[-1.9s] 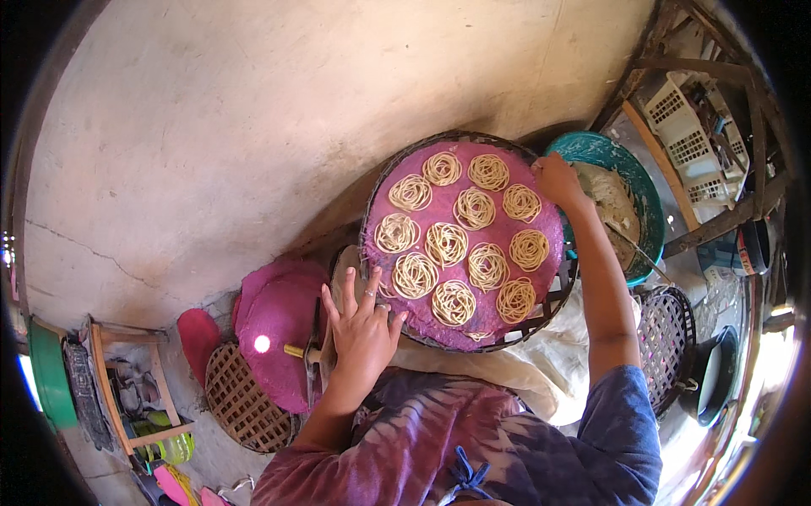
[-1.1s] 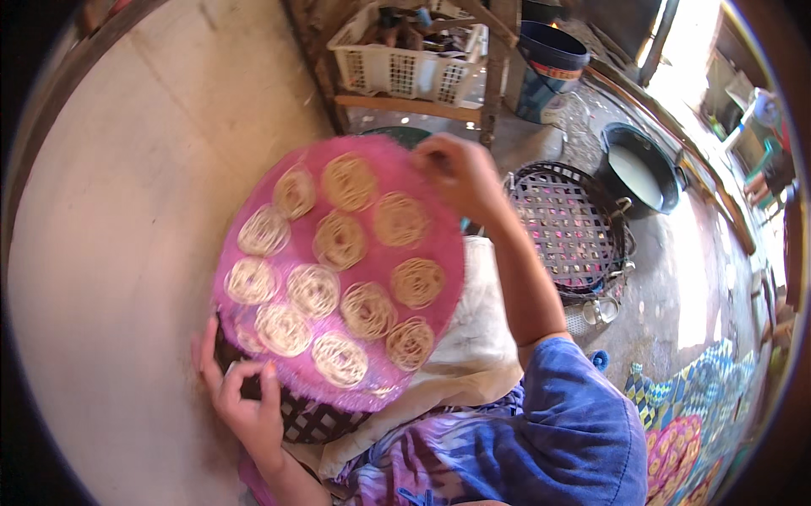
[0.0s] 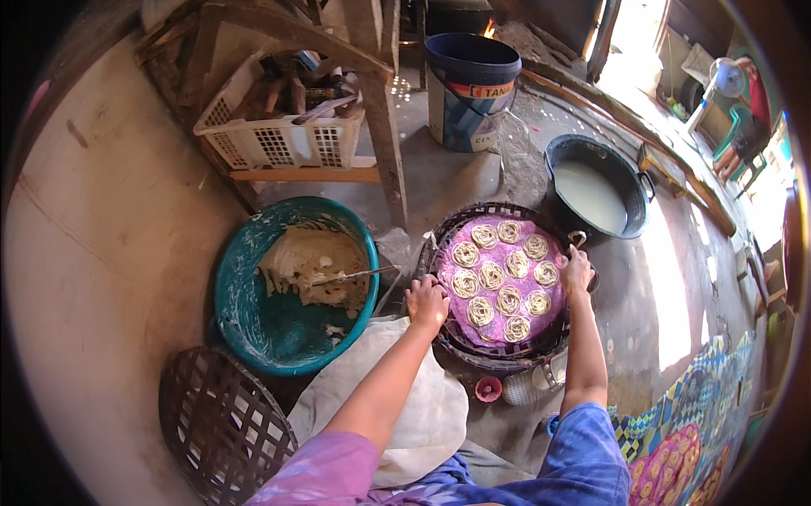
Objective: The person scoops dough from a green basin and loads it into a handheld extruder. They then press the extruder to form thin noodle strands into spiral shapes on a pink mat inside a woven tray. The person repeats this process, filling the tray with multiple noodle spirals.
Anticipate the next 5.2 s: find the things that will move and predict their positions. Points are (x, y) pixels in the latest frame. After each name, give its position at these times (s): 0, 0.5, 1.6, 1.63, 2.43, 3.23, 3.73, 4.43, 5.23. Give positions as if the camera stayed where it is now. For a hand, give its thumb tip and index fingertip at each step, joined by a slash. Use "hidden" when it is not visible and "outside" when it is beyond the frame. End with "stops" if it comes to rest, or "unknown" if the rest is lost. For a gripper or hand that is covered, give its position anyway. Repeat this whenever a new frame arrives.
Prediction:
small red plastic cup: (488, 388) (488, 389) (487, 388) (488, 389) (484, 391) (543, 323) (447, 250) (558, 254) (558, 254)
left hand: (448, 300)/(442, 290) (445, 328)/(443, 325) (466, 331)/(453, 324) (466, 331)/(454, 324) (460, 329)/(451, 322) (315, 450)/(315, 442) (310, 456)/(303, 443) (306, 455)/(301, 447) (258, 483)/(247, 475)
right hand: (567, 252)/(569, 251) (499, 383)/(504, 382) (493, 388)/(498, 386) (492, 388)/(498, 385) (495, 387)/(496, 384) (550, 315)/(553, 316) (458, 246)/(458, 244) (570, 263)/(573, 265) (468, 316)/(470, 312)

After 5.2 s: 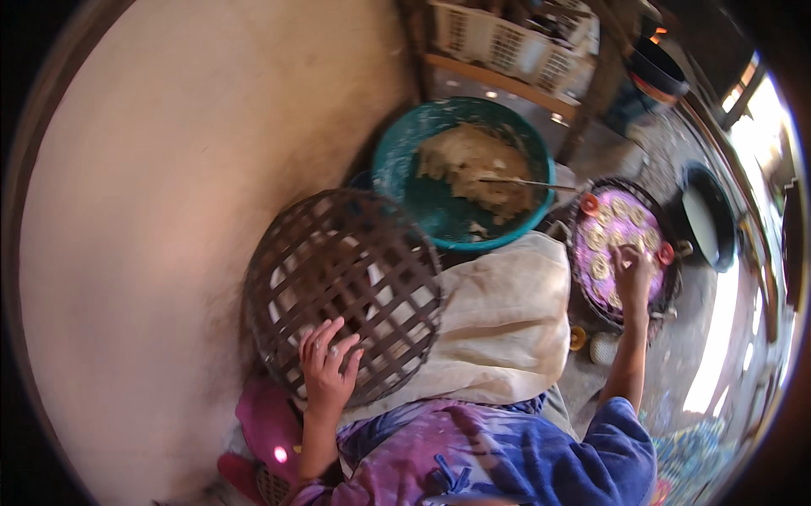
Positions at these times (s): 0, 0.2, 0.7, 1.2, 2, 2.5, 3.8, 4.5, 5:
light woven bamboo tray: hidden (284, 503) (284, 503) (304, 505) (277, 468) (221, 461) (603, 227) (623, 251) (624, 251)
left hand: (357, 352)/(354, 339) (298, 365)/(289, 356) (313, 478)/(304, 492) outside (287, 504)/(290, 499) (268, 408)/(269, 398) (416, 316)/(391, 251) (298, 307)/(284, 277) (284, 305)/(273, 277)
right hand: (612, 256)/(613, 254) (459, 280)/(454, 270) (422, 240)/(419, 237) (432, 208)/(426, 197) (453, 241)/(445, 235) (438, 253)/(431, 246) (622, 289)/(644, 270) (629, 283)/(636, 284) (634, 280)/(641, 281)

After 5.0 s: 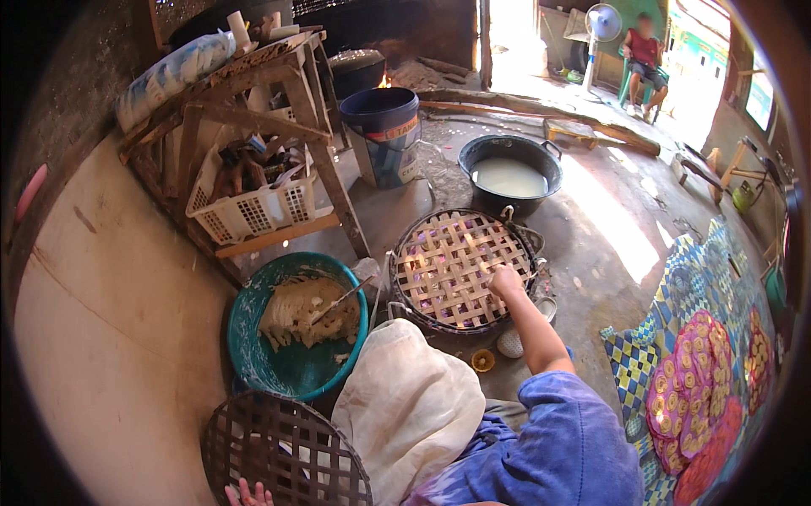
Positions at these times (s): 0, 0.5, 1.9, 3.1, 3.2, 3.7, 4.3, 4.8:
dark woven bamboo tray: (286, 462) (286, 462) (286, 462) (291, 476) (284, 481) (294, 472) stops
left hand: (245, 502)/(227, 488) outside outside outside outside (270, 484)/(240, 484) outside outside
right hand: (491, 276)/(499, 269) (675, 173)/(691, 157) (459, 256)/(401, 270) (331, 419)/(318, 394) (319, 426)/(301, 392) (266, 458)/(241, 432) (401, 301)/(409, 299) (377, 320)/(377, 310)

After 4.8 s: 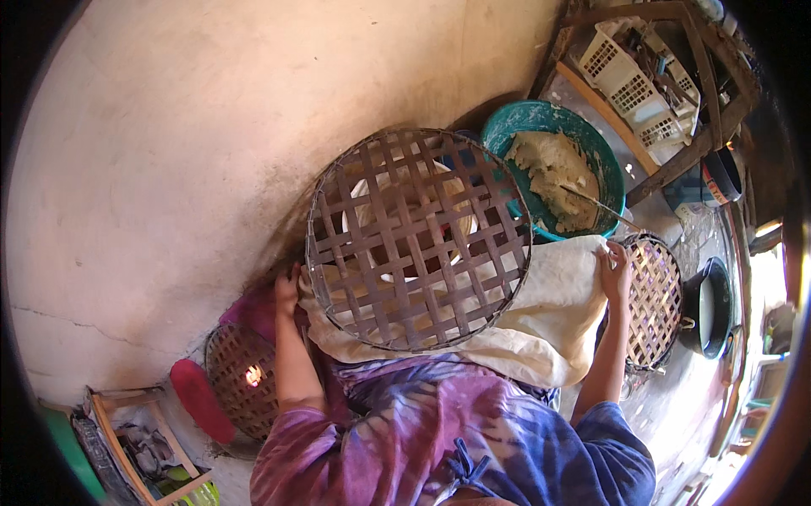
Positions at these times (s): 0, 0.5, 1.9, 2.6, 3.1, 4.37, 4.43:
brown woven bamboo tray: (247, 382) (247, 382) (247, 382) (252, 386) (240, 399) (224, 438) (224, 438)
wooden noodle extruder with brass barrel: hidden hidden (306, 378) (306, 378) (306, 378) (430, 249) (450, 239)
left hand: (298, 269)/(296, 268) (311, 236)/(310, 237) (282, 304)/(283, 294) (280, 360)/(260, 359) (281, 361)/(268, 361) (244, 298)/(233, 292) (278, 303)/(253, 303)
right hand: (601, 250)/(606, 246) (598, 273)/(601, 265) (567, 305)/(560, 293) (596, 226)/(586, 220) (572, 210)/(561, 208) (383, 388)/(368, 330) (409, 379)/(396, 307)

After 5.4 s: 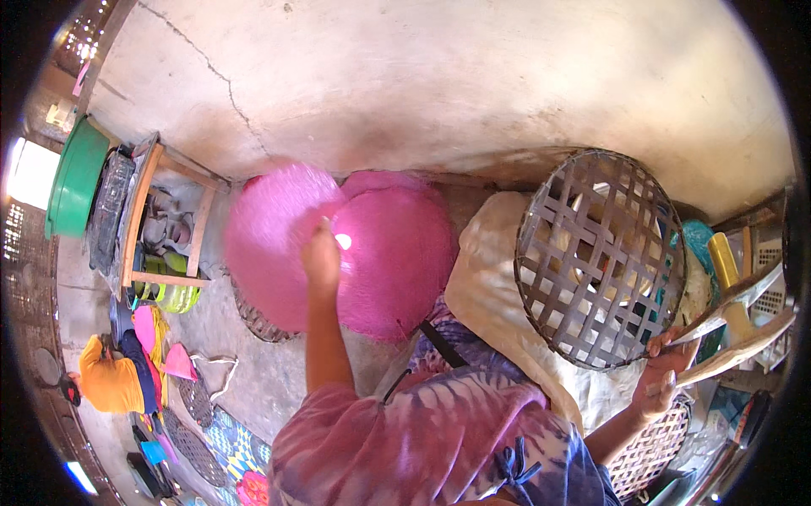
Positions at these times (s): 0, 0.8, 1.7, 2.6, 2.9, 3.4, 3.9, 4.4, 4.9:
wooden noodle extruder with brass barrel: (738, 319) (735, 376) (705, 442) (641, 363) (544, 350) (582, 237) (579, 245) (591, 253) (578, 234)
round pink mat: (286, 245) (367, 251) (608, 248) (608, 263) stops
left hand: (328, 230)/(325, 234) (348, 216)/(358, 206) (639, 304)/(642, 294) (675, 281)/(688, 241) (622, 169)/(703, 265) (521, 95)/(561, 119) (490, 106)/(519, 125) (516, 118)/(540, 142) (492, 122)/(503, 138)
right hand: (671, 379)/(693, 319) (685, 407)/(707, 365) (664, 458)/(688, 429) (603, 432)/(627, 392) (571, 433)/(549, 396) (657, 277)/(610, 299) (649, 264)/(615, 313) (658, 284)/(625, 316) (624, 256)/(580, 263)

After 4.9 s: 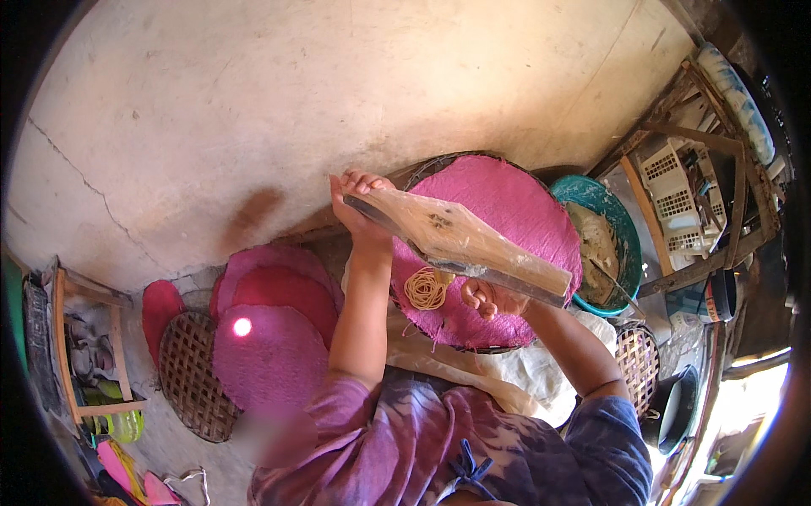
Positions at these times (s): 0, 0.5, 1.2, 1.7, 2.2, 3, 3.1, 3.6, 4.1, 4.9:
wooden noodle extruder with brass barrel: (454, 238) (472, 244) (499, 269) (510, 285) (495, 269) (554, 288) (548, 283) (553, 302) (540, 274) (525, 316)
left hand: (328, 171)/(341, 183) (328, 144)/(374, 163) (375, 163)/(414, 186) (404, 188)/(420, 214) (371, 164)/(384, 192) (460, 173)/(487, 202) (457, 165)/(483, 197) (480, 189)/(489, 219) (444, 149)/(455, 186) (548, 324)/(549, 315)
right hand: (495, 241)/(452, 266) (534, 255)/(501, 281) (548, 287)/(536, 329) (568, 277)/(519, 312) (505, 306)/(491, 294) (590, 300)/(576, 338) (585, 299)/(568, 336) (608, 301)/(560, 325) (540, 314)/(520, 302) (591, 256)/(560, 233)

